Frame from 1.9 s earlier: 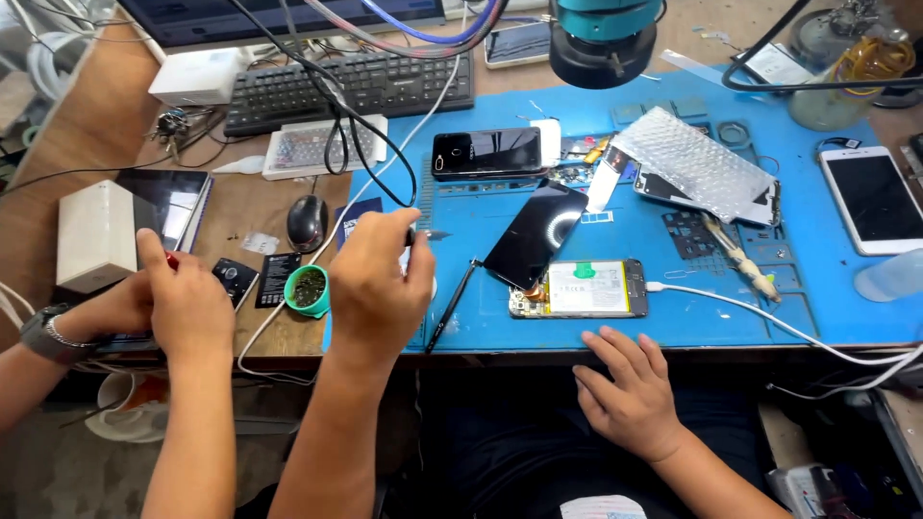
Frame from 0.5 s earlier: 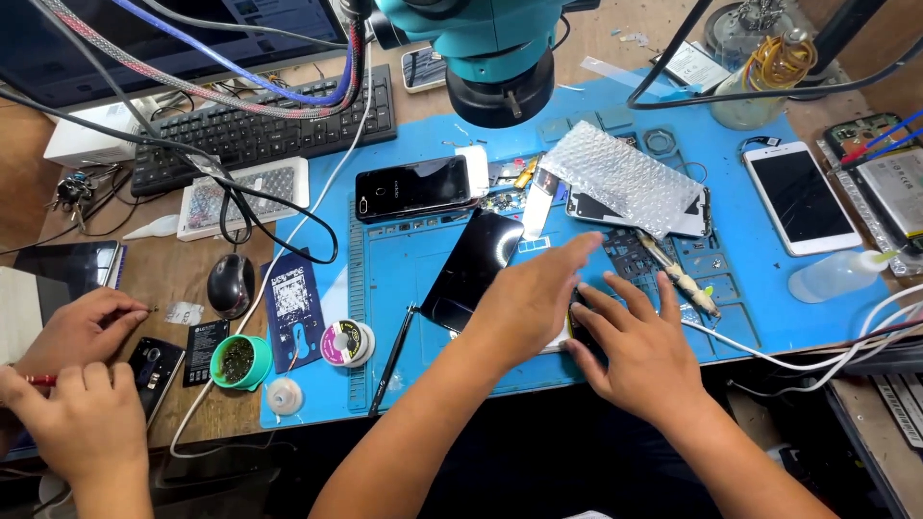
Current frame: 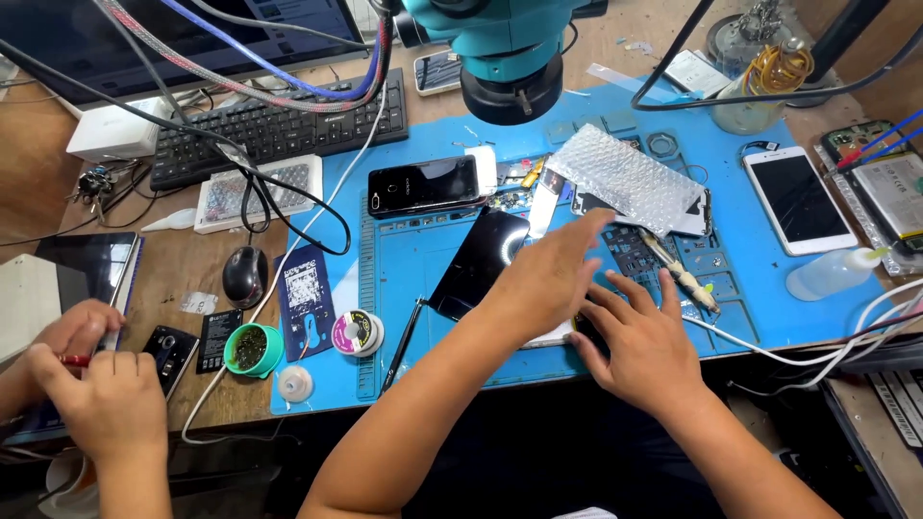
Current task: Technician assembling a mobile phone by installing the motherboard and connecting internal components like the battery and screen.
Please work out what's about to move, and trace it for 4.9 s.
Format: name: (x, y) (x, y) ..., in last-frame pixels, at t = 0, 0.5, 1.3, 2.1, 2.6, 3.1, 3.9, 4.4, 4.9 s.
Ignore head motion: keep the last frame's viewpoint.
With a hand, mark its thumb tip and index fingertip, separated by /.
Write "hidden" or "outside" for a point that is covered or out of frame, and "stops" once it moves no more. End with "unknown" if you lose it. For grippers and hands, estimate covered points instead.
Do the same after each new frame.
left hand: (593, 260)/(606, 219) (569, 262)/(583, 210) (594, 255)/(592, 216) (589, 258)/(579, 202) (575, 256)/(568, 197) (582, 265)/(557, 213) (584, 257)/(579, 215) (596, 263)/(608, 215) (599, 262)/(619, 216)
right hand: (569, 332)/(579, 304) (573, 333)/(579, 303) (568, 332)/(580, 307) (583, 323)/(579, 302) (583, 322)/(580, 301) (599, 306)/(602, 305) (585, 324)/(583, 324) stops

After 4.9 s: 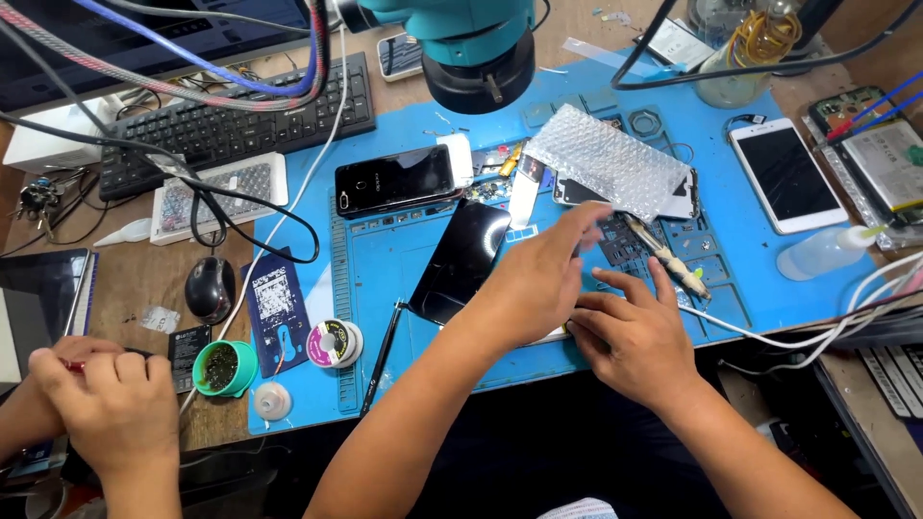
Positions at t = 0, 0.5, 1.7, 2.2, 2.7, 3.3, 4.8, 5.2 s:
left hand: (581, 256)/(601, 206) (589, 254)/(580, 200) (548, 274)/(528, 230) (570, 286)/(582, 241) (573, 280)/(573, 223) (577, 272)/(554, 220) (573, 282)/(566, 216) (565, 288)/(565, 224)

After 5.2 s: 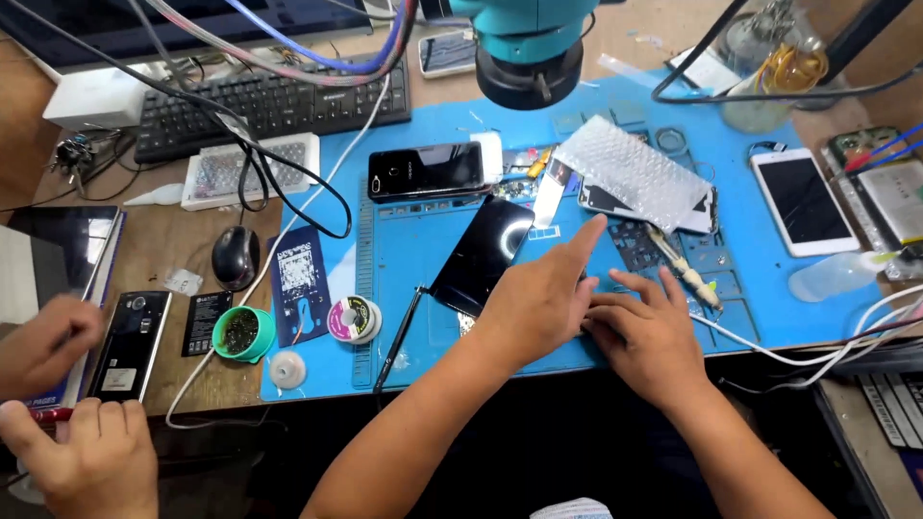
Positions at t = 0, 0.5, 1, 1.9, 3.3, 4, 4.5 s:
small precision screwdriver: hidden (578, 275) (575, 267) hidden (597, 300) (551, 232) (523, 191)
left hand: (591, 281)/(601, 217) (601, 286)/(581, 226) (592, 275)/(581, 221) (615, 271)/(635, 225) (613, 296)/(625, 242) (542, 211)/(538, 159) (531, 196)/(518, 147)
right hand: (586, 320)/(589, 316) (595, 309)/(600, 308) (602, 300)/(607, 299) (591, 321)/(596, 319) (594, 325)/(596, 319) (600, 289)/(600, 285) (558, 231)/(564, 236)

